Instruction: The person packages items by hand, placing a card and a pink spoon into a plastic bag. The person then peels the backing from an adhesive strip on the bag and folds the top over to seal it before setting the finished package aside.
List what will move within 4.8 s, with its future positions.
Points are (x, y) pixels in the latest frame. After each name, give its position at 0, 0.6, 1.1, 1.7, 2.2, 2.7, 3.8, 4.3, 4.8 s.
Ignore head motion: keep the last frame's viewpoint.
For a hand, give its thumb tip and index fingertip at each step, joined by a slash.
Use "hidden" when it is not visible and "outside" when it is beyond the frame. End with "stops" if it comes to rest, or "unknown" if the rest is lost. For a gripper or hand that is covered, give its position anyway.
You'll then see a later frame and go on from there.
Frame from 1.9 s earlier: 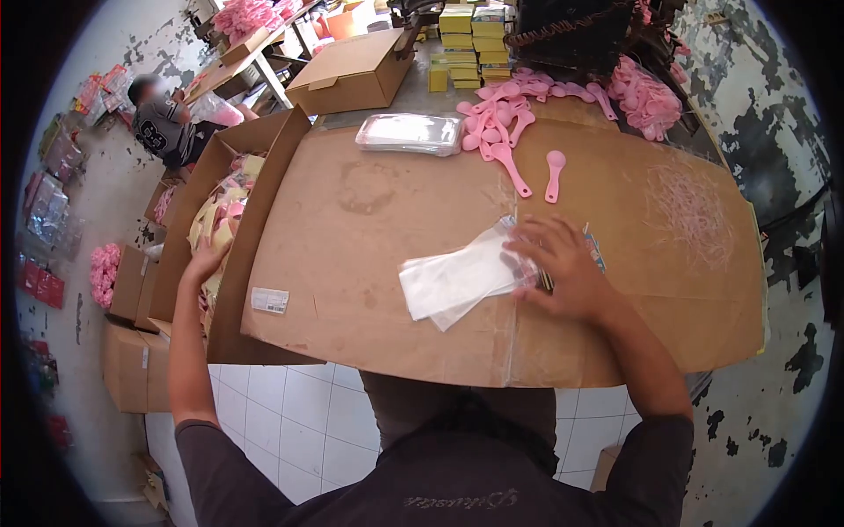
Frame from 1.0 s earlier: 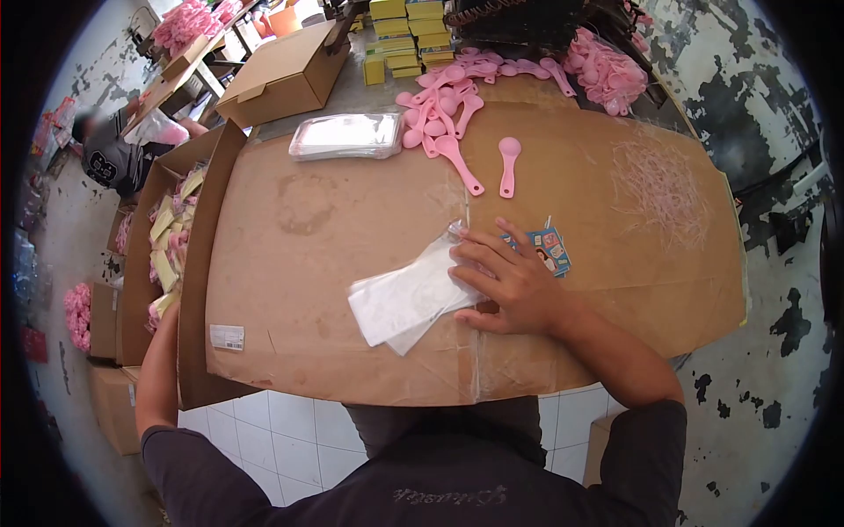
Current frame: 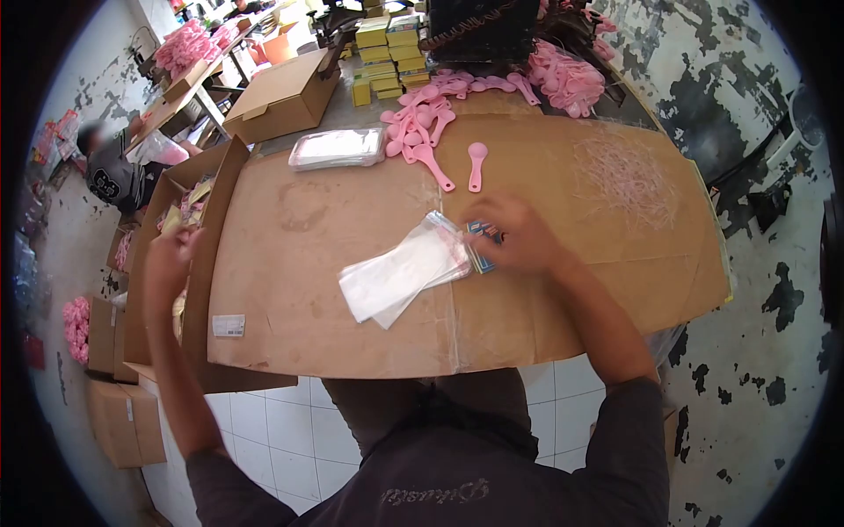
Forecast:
blue picture card with yellow back: (484, 246) (501, 236) (453, 260) (475, 203) (441, 227) (414, 254) (429, 265) (424, 275) (439, 261)
pink plastic spoon: (476, 165) (476, 165) (476, 165) (476, 165) (476, 165) (476, 165) (464, 206) (425, 267) (447, 233)
clear plastic bag: (398, 273) (409, 271) (405, 282) (415, 272) (413, 281) (410, 269) (428, 275) (420, 273) (447, 244)
left hand: (201, 234)/(195, 236) (423, 232)/(412, 226) (418, 228)/(415, 226) (434, 222)/(429, 195) (438, 229)/(435, 196) (436, 233)/(436, 196) (447, 238)/(448, 213) (439, 232)/(450, 208) (445, 252)/(454, 205)
right hand: (468, 247)/(470, 226) (512, 223)/(512, 213) (469, 253)/(461, 243) (492, 197)/(486, 185) (468, 216)/(463, 196) (464, 218)/(456, 214) (482, 189)/(479, 161) (464, 210)/(448, 210) (471, 207)/(465, 198)

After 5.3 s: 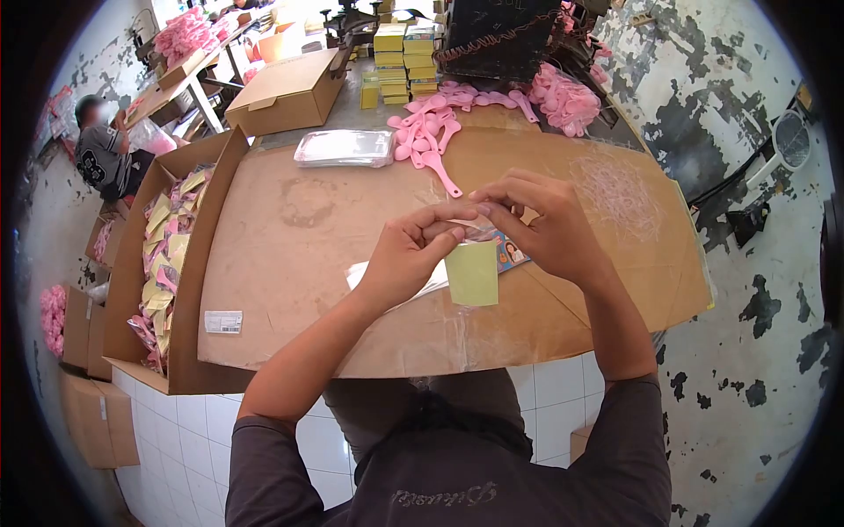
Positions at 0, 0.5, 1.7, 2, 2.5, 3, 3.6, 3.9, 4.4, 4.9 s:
blue picture card with yellow back: (472, 273) (462, 284) (463, 257) (471, 254) (471, 255) (468, 245) (168, 201) hidden hidden hidden
pink plastic spoon: hidden hidden (469, 292) (473, 285) (469, 289) (468, 282) (175, 168) hidden hidden hidden
clear plastic bag: (472, 263) (462, 278) (463, 252) (471, 252) (471, 255) (468, 247) (171, 192) hidden hidden hidden
blue picture card with yellow back: (510, 253) (510, 253) (510, 253) (510, 253) (510, 253) (510, 253) (510, 253) (514, 247) (485, 244) (497, 209)
left hand: (459, 229)/(474, 215) (462, 244)/(458, 214) (446, 212)/(448, 197) (453, 222)/(457, 216) (448, 223)/(458, 216) (448, 217)/(454, 210) (200, 231)/(221, 197) (431, 234)/(422, 208) (438, 229)/(435, 227) (442, 215)/(440, 199)
right hand: (490, 208)/(483, 197) (471, 226)/(475, 212) (476, 232)/(464, 211) (484, 224)/(476, 217) (497, 226)/(487, 224) (486, 246)/(473, 214) (512, 225)/(507, 211) (518, 237)/(515, 223) (490, 240)/(486, 235) (503, 206)/(499, 194)

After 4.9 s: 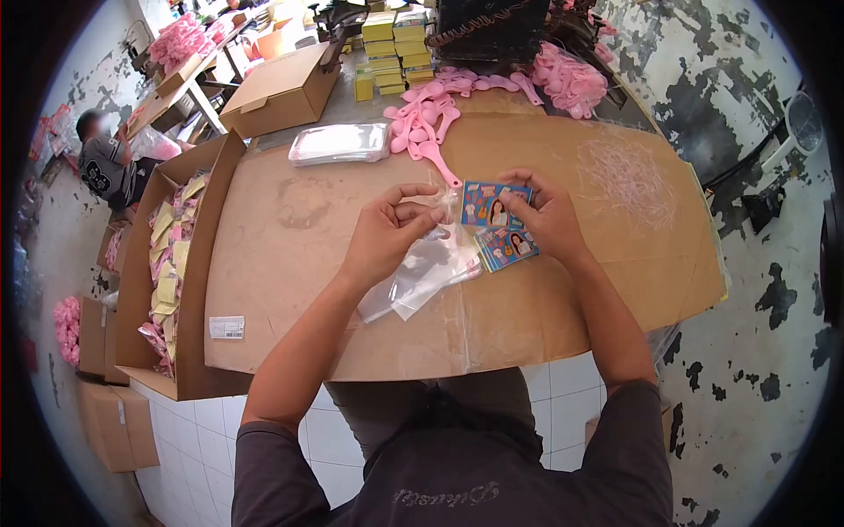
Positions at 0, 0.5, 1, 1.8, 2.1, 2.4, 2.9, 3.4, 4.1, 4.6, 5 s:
blue picture card with yellow back: (493, 204) (499, 195) (488, 205) (484, 219) (471, 245) (443, 258) (419, 235) (414, 239) (425, 253) (430, 254) (423, 246)
clear plastic bag: (425, 263) (430, 277) (429, 278) (429, 281) (430, 290) (426, 278) (415, 244) (411, 246) (420, 260) (426, 260) (418, 253)
pink plastic spoon: hidden hidden hidden hidden hidden hidden hidden hidden (434, 183) (442, 192) (461, 178)
bunch of pink plastic spoons: (421, 123) (421, 123) (421, 123) (421, 123) (421, 123) (421, 123) (416, 133) (436, 143) (492, 149) stops
left hand: (437, 212)/(435, 194) (451, 237)/(450, 207) (456, 237)/(459, 229) (457, 235)/(460, 235) (459, 249)/(458, 241) (452, 231)/(454, 229) (426, 211)/(428, 214) (427, 217)/(427, 216) (429, 221)/(432, 220) (437, 227)/(439, 222) (430, 214)/(436, 212)
right hand: (503, 198)/(500, 185) (510, 188)/(506, 173) (503, 195)/(498, 177) (499, 209)/(494, 194) (476, 230)/(467, 215) (474, 233)/(466, 217) (390, 117)/(401, 88) (423, 129)/(420, 110) (457, 193)/(459, 176) (465, 198)/(460, 183) (472, 181)/(467, 169)

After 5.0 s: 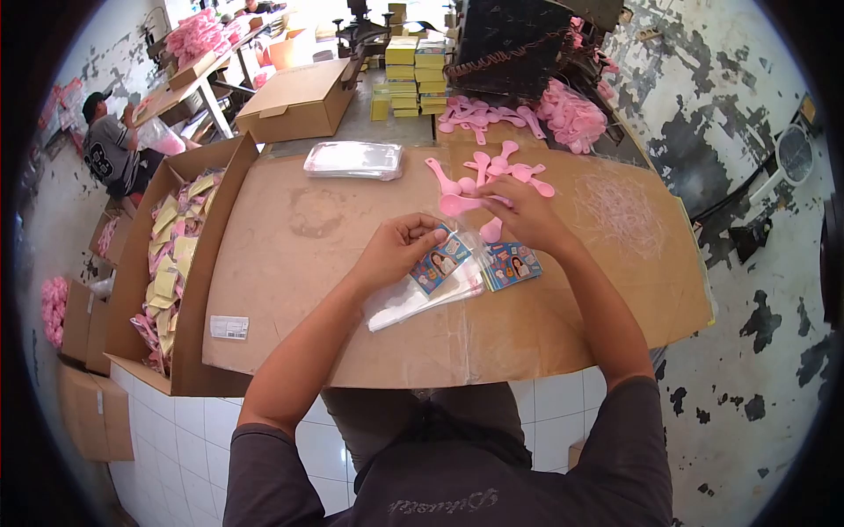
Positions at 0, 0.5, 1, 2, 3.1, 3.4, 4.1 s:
blue picture card with yellow back: (439, 261) (435, 283) (440, 292) (476, 277) (458, 280) (463, 281) (466, 265)
clear plastic bag: (434, 267) (432, 285) (437, 291) (476, 269) (458, 274) (463, 276) (466, 264)
pink plastic spoon: (472, 203) (479, 246) (450, 273) hidden (461, 311) (466, 313) (474, 299)
left hand: (443, 234)/(447, 232) (450, 249)/(454, 246) (459, 251)/(465, 250) (472, 266)/(479, 231) (457, 240)/(467, 226) (454, 240)/(464, 225) (454, 237)/(461, 231)
right hand: (482, 206)/(478, 195) (495, 238)/(487, 232) (486, 258)/(463, 221) (499, 241)/(492, 233) (615, 208)/(609, 204) (607, 203)/(605, 178) (484, 236)/(477, 229)

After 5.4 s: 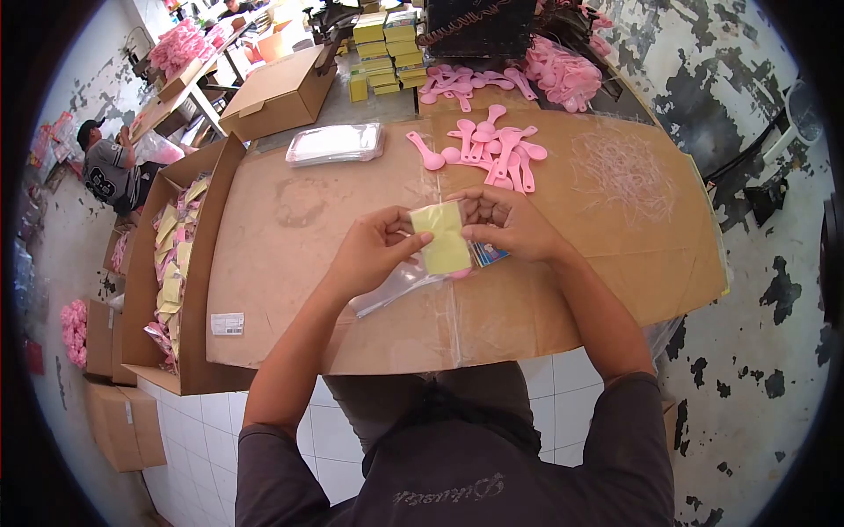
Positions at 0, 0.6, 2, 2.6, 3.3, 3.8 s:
blue picture card with yellow back: (488, 253) (503, 236) (480, 187) (456, 232) (424, 251) (426, 256)
left hand: (425, 235)/(423, 225) (380, 230)/(375, 204) (428, 215)/(429, 199) (444, 237)/(446, 215) (438, 227)/(439, 206) (444, 232)/(449, 212)
right hand: (467, 234)/(451, 205) (514, 232)/(510, 212) (495, 182)/(489, 167) (472, 220)/(459, 203) (507, 177)/(491, 162) (498, 167)/(494, 149)

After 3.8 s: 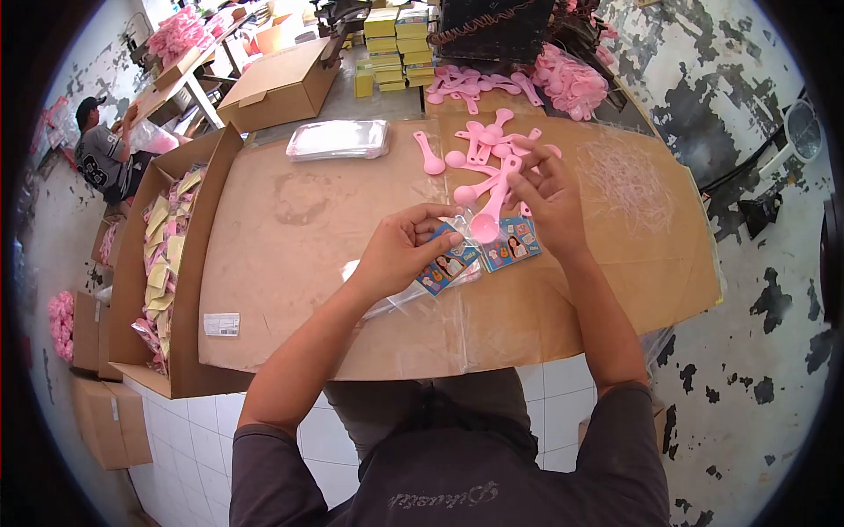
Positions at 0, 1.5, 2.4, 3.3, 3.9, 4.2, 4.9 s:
blue picture card with yellow back: (446, 261) hidden (459, 268) (455, 260) (469, 262) (456, 257) (468, 248)
clear plastic bag: (437, 269) (475, 240) (458, 263) (455, 257) (468, 254) (457, 250) (469, 248)
pink plastic spoon: (496, 202) (473, 241) (453, 306) (448, 298) (466, 298) (449, 294) (459, 286)
left hand: (458, 236)/(461, 216) (459, 243)/(469, 217) (452, 232)/(453, 212) (436, 208)/(440, 197) (434, 211)/(441, 212) (428, 205)/(431, 202) (442, 216)/(448, 206)
right hand: (515, 172)/(511, 155) (486, 226)/(481, 212) (572, 182)/(572, 190) (466, 227)/(452, 210) (491, 187)/(482, 189) (468, 234)/(457, 223) (489, 217)/(482, 207)

